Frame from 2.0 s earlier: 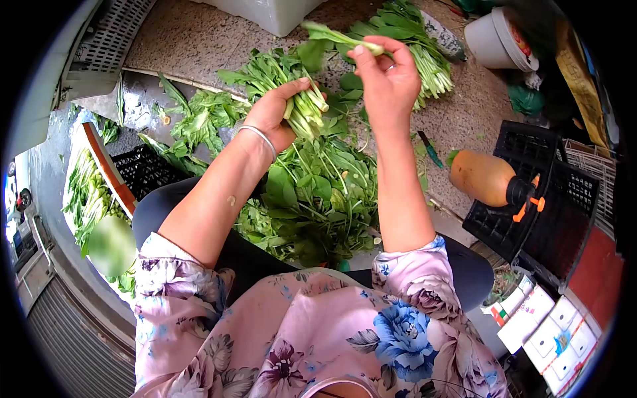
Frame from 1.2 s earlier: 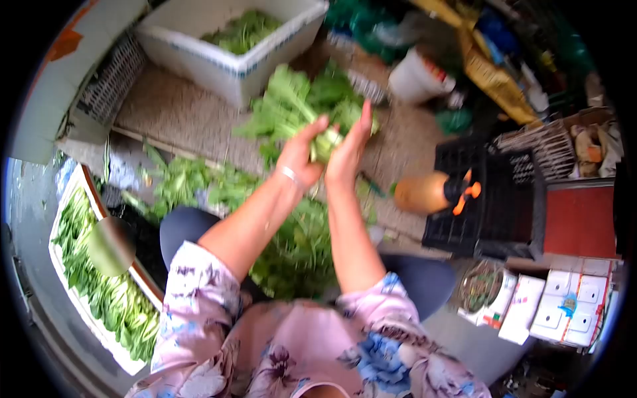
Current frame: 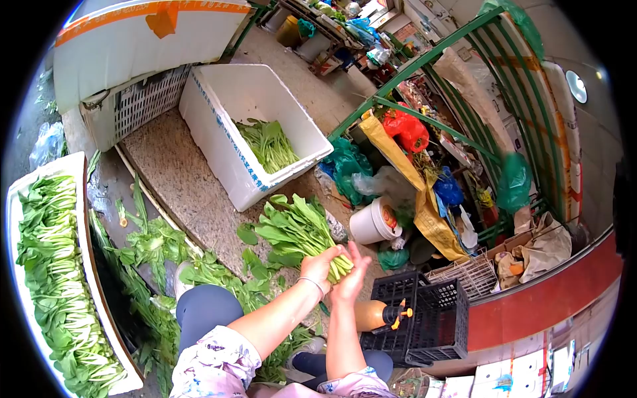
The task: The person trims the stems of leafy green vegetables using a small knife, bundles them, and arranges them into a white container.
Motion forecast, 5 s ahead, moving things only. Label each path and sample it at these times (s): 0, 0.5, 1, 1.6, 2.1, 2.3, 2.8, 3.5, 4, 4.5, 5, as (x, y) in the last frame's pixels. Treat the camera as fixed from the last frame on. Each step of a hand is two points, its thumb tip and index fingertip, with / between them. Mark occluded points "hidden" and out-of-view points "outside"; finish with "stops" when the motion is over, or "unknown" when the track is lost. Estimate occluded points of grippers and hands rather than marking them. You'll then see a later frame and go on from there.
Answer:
bunch of leafy greens: (307, 237) (306, 234) (314, 242) (327, 264) (327, 285) (333, 290) (341, 294) (329, 324) (332, 325) (319, 318) (328, 309)
left hand: (338, 248)/(339, 247) (338, 247)/(340, 245) (341, 262)/(344, 260) (344, 296)/(341, 294) (337, 308)/(332, 309) (343, 311)/(338, 317) (324, 327)/(329, 303) (344, 324)/(345, 311) (346, 326)/(349, 312) (330, 329)/(332, 316) (338, 317)/(337, 305)
right hand: (369, 257)/(350, 245) (391, 266)/(367, 244) (386, 266)/(362, 252) (324, 313)/(321, 301) (327, 319)/(318, 314) (332, 324)/(320, 320) (338, 313)/(331, 316) (381, 295)/(355, 304) (347, 314)/(359, 285) (377, 313)/(377, 277) (335, 293)/(334, 288)

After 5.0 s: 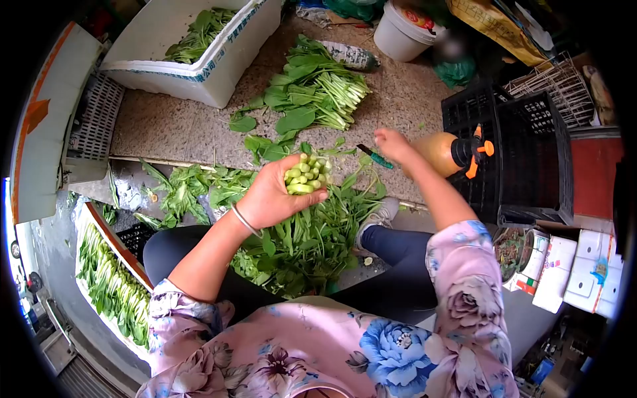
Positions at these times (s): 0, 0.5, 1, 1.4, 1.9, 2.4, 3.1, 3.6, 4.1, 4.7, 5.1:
bunch of leafy greens: (305, 189) (287, 172) (302, 180) (302, 176) (301, 186) (300, 190) (308, 180) (304, 179) (307, 198) (311, 207) (303, 200)
small knife with green handle: (375, 156) (366, 149) (360, 171) (349, 179) (377, 167) (372, 167) (351, 176) (343, 178) (349, 193) (350, 194) (365, 188)
left hand: (326, 198)/(322, 177) (319, 180)/(311, 142) (333, 187)/(329, 147) (329, 180)/(328, 144) (332, 194)/(333, 156) (334, 199)/(331, 158) (334, 188)/(334, 165) (326, 192)/(329, 162) (327, 221)/(335, 189) (322, 226)/(329, 204) (323, 220)/(330, 191)
right hand: (376, 138)/(374, 133) (366, 154)/(370, 146) (355, 186)/(355, 140) (340, 192)/(338, 143) (373, 173)/(369, 136) (364, 182)/(358, 141) (343, 191)/(334, 154) (337, 184)/(327, 152) (344, 203)/(331, 160) (345, 203)/(333, 174) (365, 192)/(356, 150)

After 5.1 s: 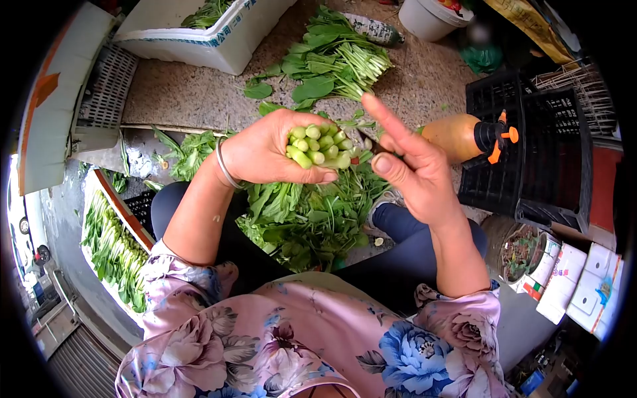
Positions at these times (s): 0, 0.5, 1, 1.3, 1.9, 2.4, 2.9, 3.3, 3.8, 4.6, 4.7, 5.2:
bunch of leafy greens: (311, 159) (315, 154) (308, 167) (307, 167) (303, 166) (309, 163) (315, 156) (320, 143) (331, 127) (282, 129) (280, 129) (239, 126)
small knife with green handle: (380, 149) (372, 168) (371, 174) (366, 172) (367, 169) (367, 152) (387, 114) (352, 145) (347, 106) (377, 151) (364, 149) (301, 162)
left hand: (331, 183)/(342, 152) (340, 172)/(349, 146) (330, 187)/(346, 159) (334, 185)/(341, 164) (338, 185)/(340, 171) (345, 172)/(335, 166) (347, 169)/(345, 152) (340, 151)/(341, 131) (341, 136)/(336, 117) (327, 140)/(326, 127) (338, 137)/(333, 123) (265, 135)/(257, 115)
right hand: (380, 154)/(373, 108) (362, 178)/(355, 124) (363, 186)/(352, 129) (357, 187)/(343, 135) (357, 183)/(345, 136) (352, 154)/(349, 122) (377, 129)/(378, 100) (343, 156)/(342, 110) (349, 117)/(349, 91) (371, 105)/(356, 105) (356, 99)/(341, 106) (278, 102)/(279, 102)

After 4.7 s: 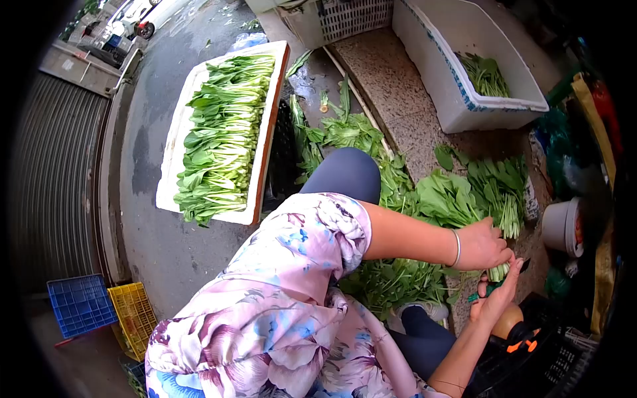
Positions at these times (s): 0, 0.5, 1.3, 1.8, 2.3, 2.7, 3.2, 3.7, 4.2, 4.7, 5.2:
bunch of leafy greens: (462, 214) (456, 187) (236, 72) (262, 67) hidden hidden hidden hidden hidden hidden hidden
small knife with green handle: (498, 283) (472, 256) (439, 257) (445, 258) (460, 278) stops
bunch of leafy greens: hidden hidden hidden hidden hidden hidden hidden hidden (502, 209) (477, 198) (471, 211)
left hand: (490, 262)/(497, 252) (480, 223)/(489, 210) (245, 72)/(252, 64) (245, 70)/(261, 53) (500, 261)/(518, 252) (489, 228)/(497, 220) (476, 229)/(483, 223) (467, 225)/(472, 219) (480, 217)/(478, 216) (484, 194)/(481, 203) (472, 216)/(470, 220)
right hand: (525, 261)/(509, 250) (508, 223)/(499, 217) (437, 247)/(437, 245) (439, 258)/(441, 257) (502, 258)/(504, 261) (523, 211)/(527, 213) (504, 212)/(510, 213) (523, 230)/(526, 226) (505, 222)/(509, 220) (477, 215)/(481, 212) (481, 217)/(480, 217)

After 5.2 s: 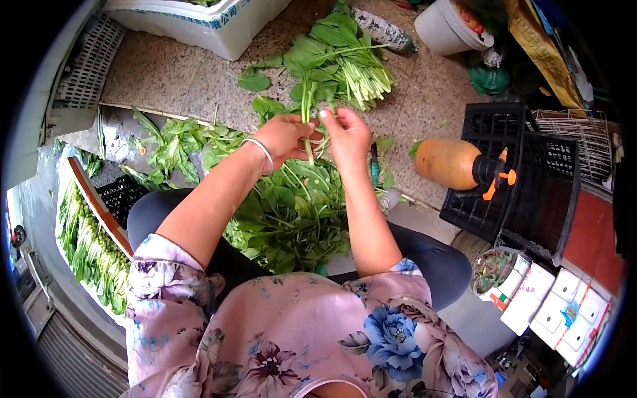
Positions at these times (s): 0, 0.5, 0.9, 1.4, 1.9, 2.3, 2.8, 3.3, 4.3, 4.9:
bunch of leafy greens: (308, 117) (275, 105) (259, 97) (258, 97) (272, 94) (301, 93) (318, 102) (318, 93) (318, 94) (330, 98)
left hand: (311, 124)/(316, 127) (279, 110)/(283, 105) (272, 96)/(270, 97) (269, 90)/(280, 93) (284, 92)/(298, 93) (310, 81)/(326, 90) (331, 102)/(335, 104) (337, 86)/(338, 93) (344, 104)/(352, 107) (351, 103)/(358, 108)
right hand: (325, 112)/(327, 111) (377, 52)/(375, 39) (315, 104)/(313, 105) (383, 78)/(390, 72) (394, 65)/(388, 68) (328, 119)/(337, 105) (409, 135)/(405, 114) (403, 140)/(381, 115) (359, 123)/(353, 123) (359, 122)/(358, 123)

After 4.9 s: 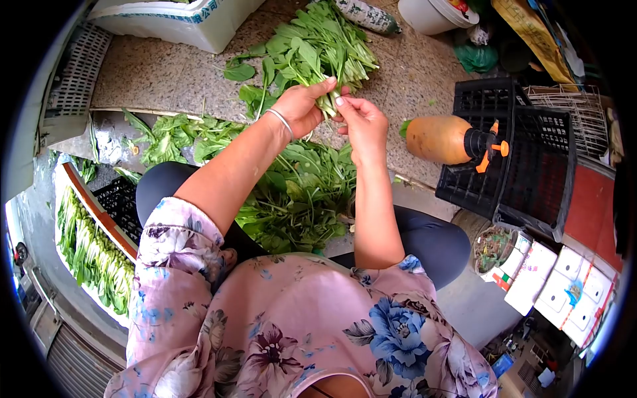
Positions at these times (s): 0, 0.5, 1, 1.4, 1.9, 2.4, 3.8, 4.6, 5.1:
bunch of leafy greens: (311, 78) (312, 76) (295, 76) (290, 74) (293, 69) (290, 68) (277, 64) (251, 67) (244, 67)
handful of leafy greens: hidden hidden hidden hidden hidden hidden (346, 35) (341, 33) (356, 26)
left hand: (332, 80)/(340, 86) (330, 84)/(340, 85) (314, 87)/(321, 88) (313, 73)/(324, 76) (315, 72)/(325, 69) (312, 69)/(324, 69) (302, 76)/(311, 80) (275, 70)/(283, 70) (268, 69)/(274, 71)
right hand: (341, 98)/(341, 99) (339, 100)/(346, 99) (403, 65)/(411, 67) (329, 98)/(323, 89) (331, 106)/(331, 99) (314, 103)/(320, 101) (311, 86)/(306, 90) (357, 63)/(362, 60) (374, 52)/(373, 55)

